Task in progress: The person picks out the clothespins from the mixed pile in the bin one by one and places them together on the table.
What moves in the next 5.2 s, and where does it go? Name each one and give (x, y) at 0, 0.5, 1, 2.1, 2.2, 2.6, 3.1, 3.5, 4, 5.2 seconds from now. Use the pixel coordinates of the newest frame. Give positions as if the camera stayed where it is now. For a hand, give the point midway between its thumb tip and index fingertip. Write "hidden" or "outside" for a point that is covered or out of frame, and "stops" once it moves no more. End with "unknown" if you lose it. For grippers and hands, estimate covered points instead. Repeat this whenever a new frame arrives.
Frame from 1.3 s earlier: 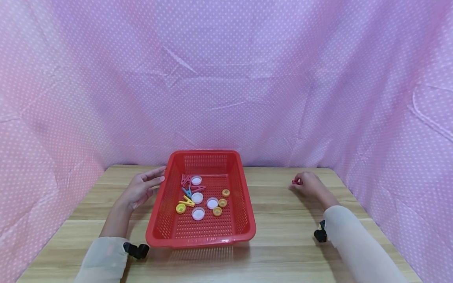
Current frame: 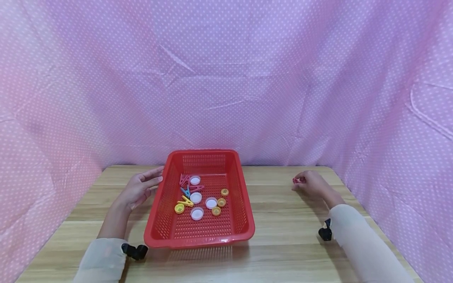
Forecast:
red clothespin: (183, 179) (183, 179) (183, 179) (183, 179) (183, 179) (183, 179) (183, 179) (183, 179) (184, 182) (194, 192)
right hand: (295, 184) (292, 169) (264, 158) (199, 154) (196, 156) (185, 166) (181, 180) (181, 187) (180, 191) (196, 193)

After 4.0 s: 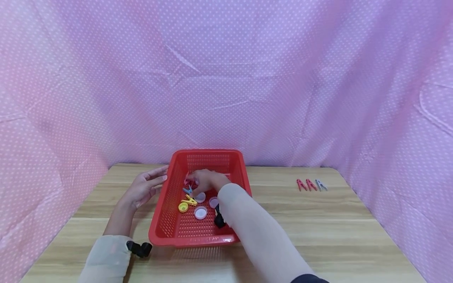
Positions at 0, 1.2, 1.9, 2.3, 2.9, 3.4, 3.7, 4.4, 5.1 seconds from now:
red clothespin: (188, 181) (198, 191) (197, 191) (197, 189) (199, 188) (194, 176) (188, 173) (182, 163) (195, 158)
right hand: (184, 190) (200, 193) (193, 191) (192, 190) (192, 191) (187, 183) (181, 177) (176, 167) (189, 162)

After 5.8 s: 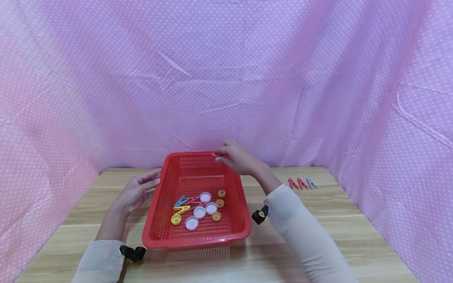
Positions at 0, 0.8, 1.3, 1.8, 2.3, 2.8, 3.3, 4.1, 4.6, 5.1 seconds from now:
red clothespin: (220, 155) (264, 162) (278, 174) (279, 186) (281, 189) (283, 186) stops
right hand: (212, 159) (258, 165) (273, 177) (275, 189) (280, 193) (281, 192) (280, 188) (276, 177) (255, 173) (227, 176)

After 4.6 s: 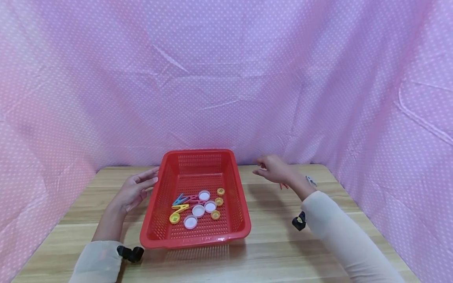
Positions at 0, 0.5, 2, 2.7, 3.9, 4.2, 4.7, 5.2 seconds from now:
right hand: (254, 171) (226, 175) (194, 210) (199, 207) stops

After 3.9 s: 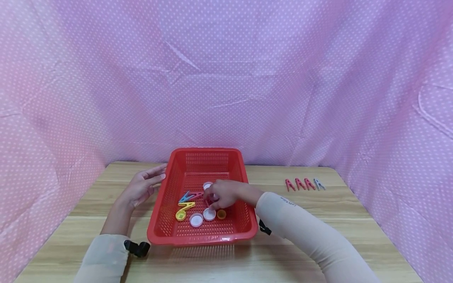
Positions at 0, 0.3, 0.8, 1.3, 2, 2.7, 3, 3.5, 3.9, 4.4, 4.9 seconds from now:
pinkish-red clothespin: (209, 199) (211, 199) (212, 199) (211, 199) (206, 197) (209, 198) (210, 196) (215, 192) (219, 184) (238, 176) (267, 172)
right hand: (204, 208) (205, 206) (204, 210) (205, 209) (202, 204) (204, 202) (205, 201) (208, 197) (213, 190) (231, 181) (261, 176)

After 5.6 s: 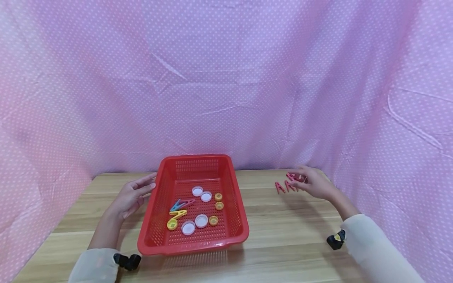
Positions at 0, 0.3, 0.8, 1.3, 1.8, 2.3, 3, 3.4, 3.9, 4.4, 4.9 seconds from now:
pinkish-red clothespin: (294, 177) (306, 183) (317, 193) (318, 195) (318, 195) (317, 195) stops
right hand: (290, 179) (301, 184) (312, 196) (313, 198) (313, 199) (313, 198) (303, 178) (279, 168) (245, 157) (207, 154) (184, 165)

